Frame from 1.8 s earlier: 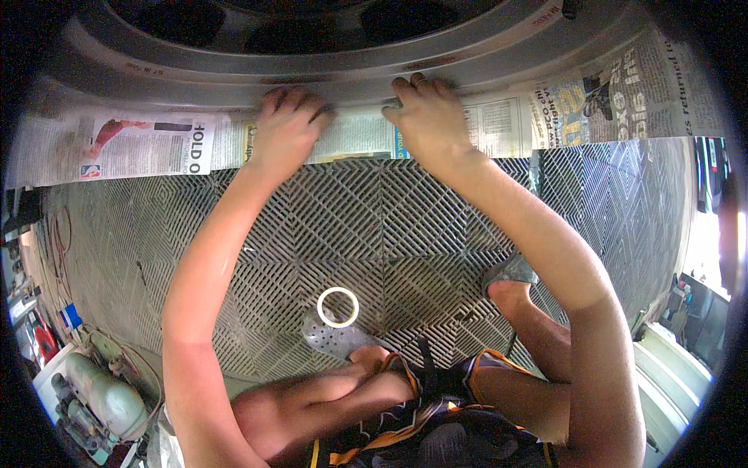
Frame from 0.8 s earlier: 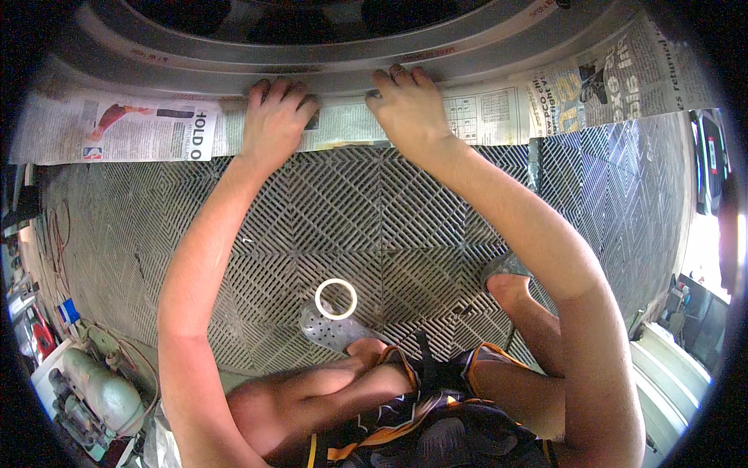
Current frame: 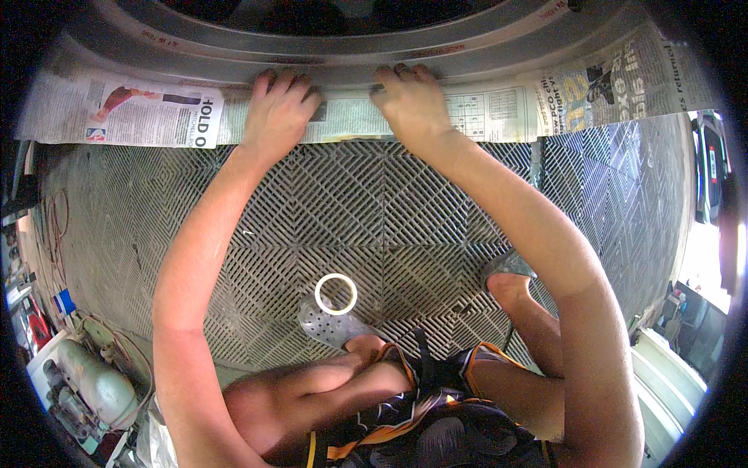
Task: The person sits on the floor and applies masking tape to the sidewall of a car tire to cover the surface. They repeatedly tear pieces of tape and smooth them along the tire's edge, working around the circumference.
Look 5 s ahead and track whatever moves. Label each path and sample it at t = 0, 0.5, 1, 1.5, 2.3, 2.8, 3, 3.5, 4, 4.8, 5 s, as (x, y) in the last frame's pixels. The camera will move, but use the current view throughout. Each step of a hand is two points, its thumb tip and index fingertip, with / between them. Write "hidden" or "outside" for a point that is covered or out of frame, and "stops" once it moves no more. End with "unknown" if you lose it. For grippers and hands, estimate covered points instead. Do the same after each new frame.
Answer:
right hand: (388, 105)/(384, 101) (390, 106)/(381, 99) (395, 108)/(380, 91) (408, 105)/(388, 91) (400, 98)/(411, 93) (395, 89)/(410, 89) (397, 89)/(413, 90) (401, 107)/(391, 91) (401, 105)/(389, 90) (376, 121)/(360, 103) (360, 124)/(342, 100)

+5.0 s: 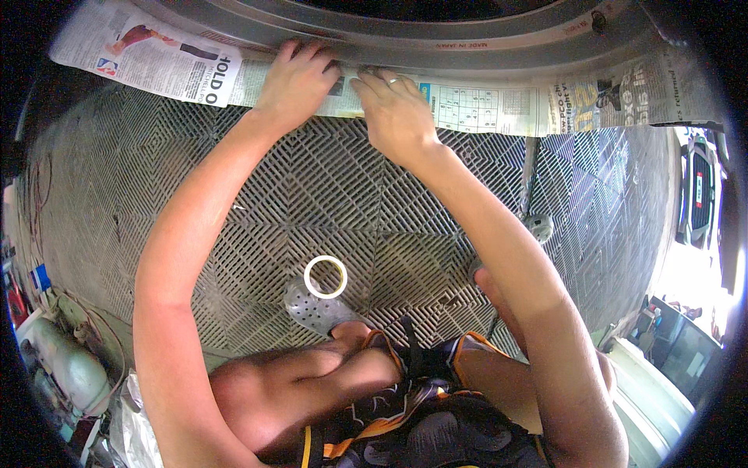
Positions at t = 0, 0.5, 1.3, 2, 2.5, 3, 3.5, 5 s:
roll of masking tape: (325, 277) (325, 277) (325, 277) (345, 280) (402, 197) (379, 176) (376, 182) (380, 173)
left hand: (322, 80)/(327, 73) (316, 87)/(322, 74) (347, 183)/(354, 170) (336, 292)/(333, 285) (389, 222)/(396, 211) (394, 213)/(396, 188) (392, 218)/(393, 191) (393, 171)/(388, 183)
right hand: (371, 105)/(357, 80) (359, 106)/(351, 79) (390, 107)/(393, 81) (467, 185)/(466, 175) (429, 201)/(431, 180) (413, 195)/(415, 184) (415, 190)/(421, 183) (437, 158)/(431, 151)

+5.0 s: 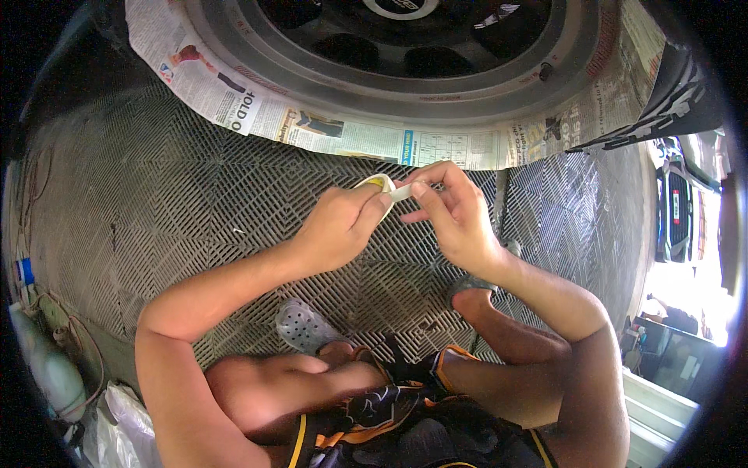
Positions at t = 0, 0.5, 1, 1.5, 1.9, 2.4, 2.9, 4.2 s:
roll of masking tape: (373, 198) (406, 215) (467, 256) (490, 236) (509, 191) (513, 194) (510, 197) (500, 194)
short strip of masking tape: (402, 192) (444, 215) (490, 209) (506, 198) (496, 141) (501, 150) (500, 150) (502, 157)
left hand: (383, 196)/(379, 208) (391, 218)/(396, 235) (480, 222)/(474, 206) (496, 199)/(491, 212) (487, 146)/(494, 156) (499, 151)/(501, 162) (502, 150)/(501, 165) (494, 161)/(506, 181)
right hand: (418, 186)/(413, 181) (482, 191)/(473, 193) (499, 212)/(497, 206) (549, 171)/(538, 171) (519, 179)/(510, 170) (521, 176)/(506, 177) (513, 168)/(501, 175) (502, 152)/(501, 167)

